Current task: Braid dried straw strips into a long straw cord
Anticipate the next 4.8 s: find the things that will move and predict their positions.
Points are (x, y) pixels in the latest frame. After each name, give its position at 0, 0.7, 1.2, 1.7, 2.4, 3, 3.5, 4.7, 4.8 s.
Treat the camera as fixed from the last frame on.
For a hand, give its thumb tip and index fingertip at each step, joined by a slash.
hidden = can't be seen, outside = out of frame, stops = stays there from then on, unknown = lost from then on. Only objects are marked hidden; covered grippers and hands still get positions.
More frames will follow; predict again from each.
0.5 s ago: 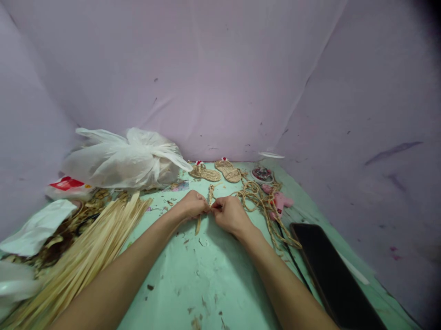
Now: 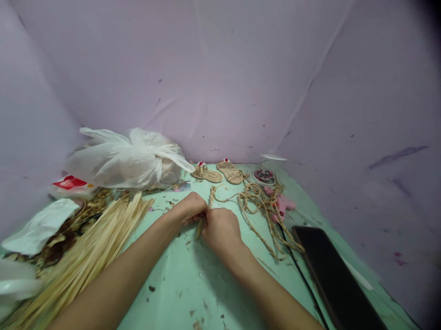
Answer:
right hand: (207, 222)/(207, 223) (212, 215)/(212, 219) (214, 216)/(212, 218) (215, 215)/(214, 215) (217, 218)/(214, 215) (211, 223)/(212, 222) (225, 207)/(222, 211) (211, 214)/(212, 214) (210, 214)/(213, 215)

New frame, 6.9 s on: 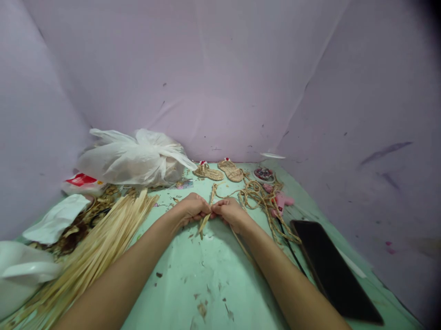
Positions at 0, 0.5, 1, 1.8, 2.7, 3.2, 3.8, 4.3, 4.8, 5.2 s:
left hand: (210, 213)/(207, 214) (210, 218)/(210, 218) (205, 203)/(202, 207) (210, 212)/(210, 213) (203, 204)/(204, 193) (212, 210)/(213, 210) (210, 213)/(208, 213) (208, 214)/(210, 215) (210, 212)/(208, 214) (203, 215)/(204, 221)
right hand: (212, 211)/(211, 214) (213, 211)/(212, 212) (211, 209)/(210, 210) (214, 210)/(212, 209) (214, 209)/(215, 213) (213, 210)/(215, 214) (217, 214)/(215, 215) (209, 228)/(206, 225) (216, 206)/(214, 210) (215, 213)/(215, 216)

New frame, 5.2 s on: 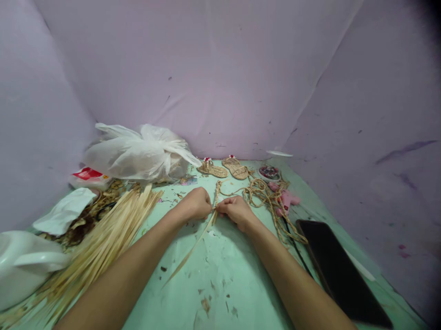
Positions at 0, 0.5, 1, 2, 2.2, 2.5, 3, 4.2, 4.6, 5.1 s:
dried straw strip: hidden hidden (141, 219) (181, 255) (182, 255) (189, 256) (182, 247) (269, 252) (261, 261) (258, 261)
left hand: (208, 212)/(208, 217) (138, 196)/(139, 197) (158, 195)/(159, 192) (212, 206)/(213, 208) (213, 208)/(212, 207) (220, 209)/(205, 212) (215, 210)/(208, 212) (221, 211)/(215, 211) (216, 211)/(210, 211) (216, 213)/(213, 213)

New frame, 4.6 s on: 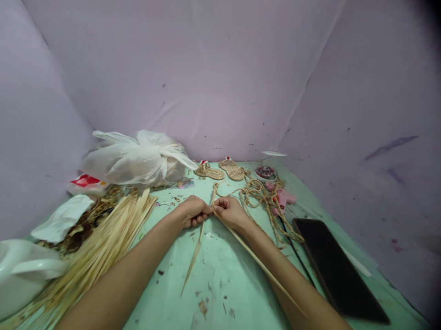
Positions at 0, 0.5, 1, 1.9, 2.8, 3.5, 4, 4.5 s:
dried straw strip: (258, 260) (254, 261) (252, 257) (248, 250) (248, 255) hidden hidden (180, 269)
right hand: (214, 209)/(215, 212) (217, 211)/(214, 216) (213, 219)/(214, 218) (214, 213)/(212, 217) (215, 214)/(215, 214) (219, 216)/(215, 216) (212, 226)/(211, 224) (220, 204)/(220, 212)

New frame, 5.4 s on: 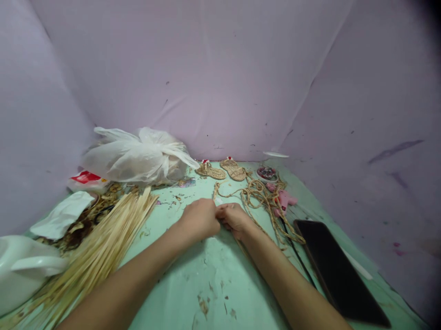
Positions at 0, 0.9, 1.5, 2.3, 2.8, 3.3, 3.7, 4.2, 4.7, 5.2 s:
braided straw cord: (214, 195) (214, 196) (215, 201) (213, 203) (213, 202) (213, 201) (213, 203) stops
dried straw strip: (176, 285) (171, 259) (179, 255) (175, 261) (197, 268) (220, 276) (241, 283) (242, 283) hidden hidden
right hand: (217, 216)/(216, 216) (221, 221)/(217, 219) (211, 240)/(210, 236) (214, 219)/(214, 222) (217, 220)/(215, 221) (218, 223)/(215, 221) (213, 223)/(212, 222) (215, 221)/(215, 226) (219, 222)/(218, 222) (218, 219)/(219, 222)

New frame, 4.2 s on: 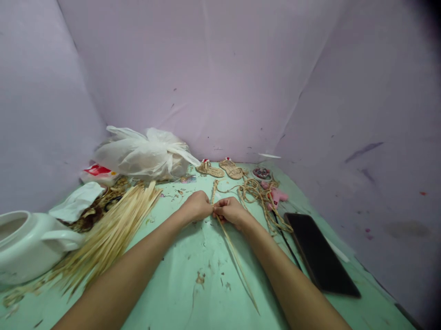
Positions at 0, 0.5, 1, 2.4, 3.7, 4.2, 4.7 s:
dried straw strip: (236, 262) hidden hidden (209, 254) hidden (189, 253) (187, 254)
right hand: (214, 211)/(214, 215) (218, 211)/(216, 212) (217, 208)/(218, 211) (217, 209)/(215, 209) (207, 235)/(207, 235) (215, 212)/(215, 215) (217, 209)/(218, 211)

